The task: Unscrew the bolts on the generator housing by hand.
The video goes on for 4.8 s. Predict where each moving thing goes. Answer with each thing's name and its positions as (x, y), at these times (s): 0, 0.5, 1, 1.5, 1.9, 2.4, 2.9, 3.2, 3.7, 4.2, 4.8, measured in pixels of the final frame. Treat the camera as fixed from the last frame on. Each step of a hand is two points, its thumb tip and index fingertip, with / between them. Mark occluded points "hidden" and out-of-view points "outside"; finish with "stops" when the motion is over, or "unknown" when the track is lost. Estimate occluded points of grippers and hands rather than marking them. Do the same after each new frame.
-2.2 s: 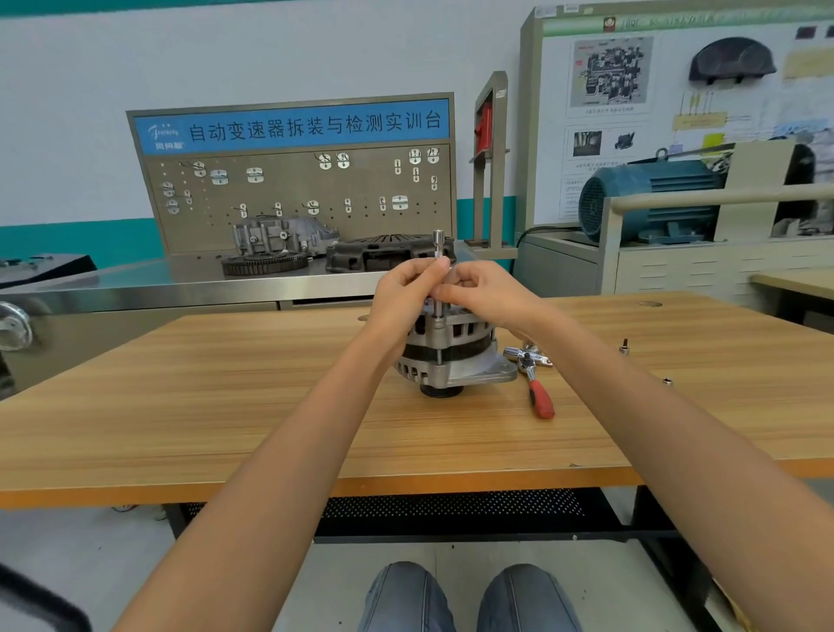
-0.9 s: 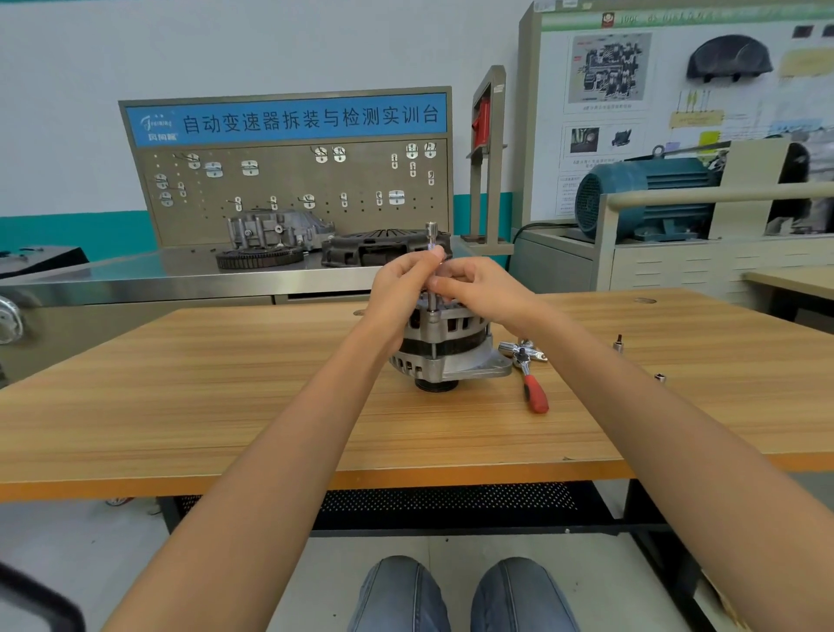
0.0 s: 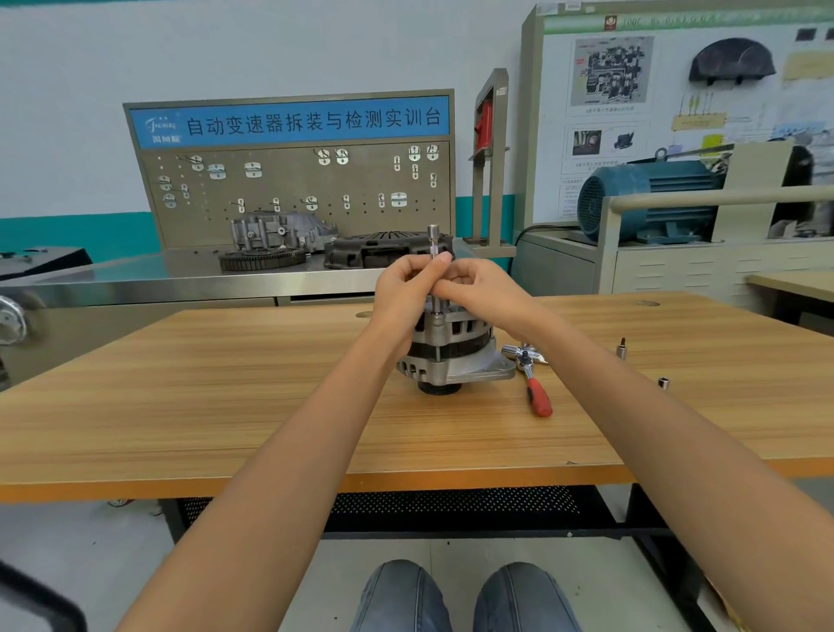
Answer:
left hand: (448, 258)/(448, 265) (441, 257)/(444, 263) (439, 256)/(451, 254) (444, 258)/(448, 262) (433, 254)/(450, 249) (432, 251)/(445, 254) (447, 258)/(445, 265) (447, 254)/(437, 263) (430, 245)/(443, 238) (443, 249)/(436, 245) (436, 241)/(431, 228)
right hand: (425, 282)/(421, 281) (432, 279)/(419, 277) (428, 278)/(424, 286) (427, 279)/(421, 274) (432, 277)/(422, 285) (420, 280)/(430, 292) (421, 283)/(423, 287) (427, 281)/(427, 290) (425, 280)/(421, 302) (412, 279)/(424, 282) (423, 274)/(434, 307)

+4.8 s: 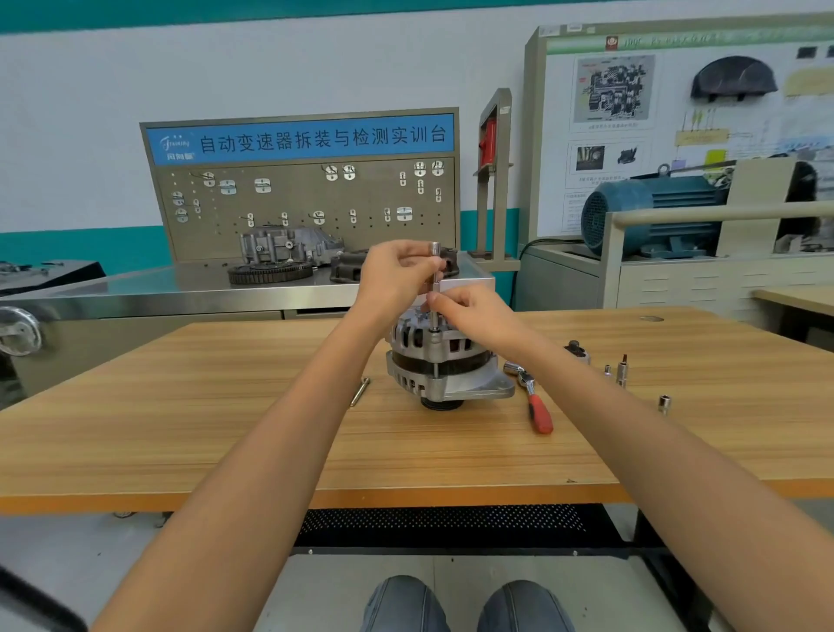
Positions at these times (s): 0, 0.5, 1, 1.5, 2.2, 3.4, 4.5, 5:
left hand: (437, 261)/(433, 248) (436, 256)/(437, 238) (441, 257)/(429, 240) (438, 265)/(429, 245) (437, 258)/(438, 249) (438, 275)/(456, 280) (454, 272)/(475, 279) (457, 273)/(471, 285)
right hand: (425, 293)/(436, 324) (423, 292)/(421, 303) (418, 293)/(424, 293) (427, 287)/(419, 293) (423, 287)/(419, 303) (423, 302)/(423, 310) (440, 295)/(435, 316) (436, 299)/(433, 298)

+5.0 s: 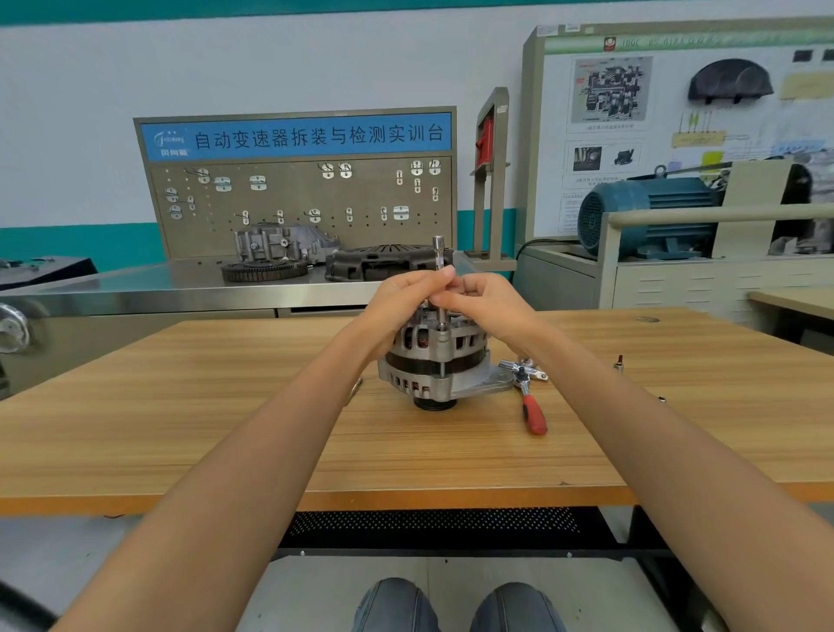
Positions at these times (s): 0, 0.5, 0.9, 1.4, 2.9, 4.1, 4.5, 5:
left hand: (451, 270)/(465, 283) (449, 280)/(451, 294) (444, 274)/(462, 285) (452, 278)/(461, 290) (449, 285)/(455, 298) (442, 283)/(439, 317) (442, 286)/(453, 294) (438, 282)/(455, 292)
right hand: (429, 296)/(426, 296) (427, 297)/(419, 296) (429, 299)/(423, 302) (427, 297)/(431, 304) (426, 302)/(433, 308) (427, 304)/(435, 313) (421, 305)/(424, 307) (428, 299)/(421, 304)

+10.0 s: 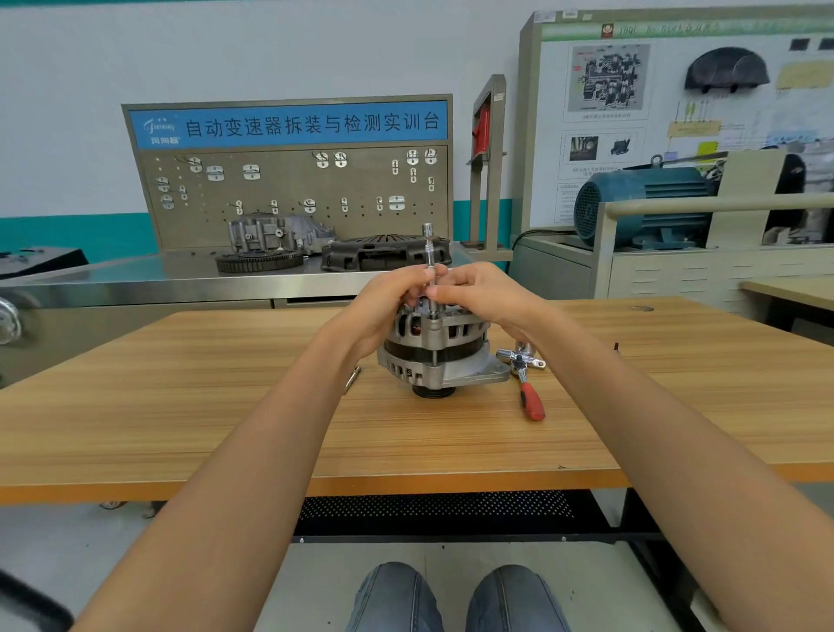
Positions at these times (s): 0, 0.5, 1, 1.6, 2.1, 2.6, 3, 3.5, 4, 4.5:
left hand: (434, 272)/(450, 273) (443, 274)/(445, 281) (443, 276)/(438, 286) (441, 271)/(458, 274) (452, 277)/(443, 287) (444, 275)/(449, 286) (451, 278)/(443, 286) (450, 279)/(444, 288) (441, 273)/(458, 282) (452, 279)/(440, 286)
right hand: (425, 291)/(419, 295) (417, 293)/(432, 304) (415, 295)/(416, 296) (421, 296)/(424, 308) (418, 301)/(424, 302) (420, 299)/(418, 302) (417, 296)/(419, 294) (416, 300)/(421, 300) (425, 299)/(432, 315) (417, 303)/(418, 300)

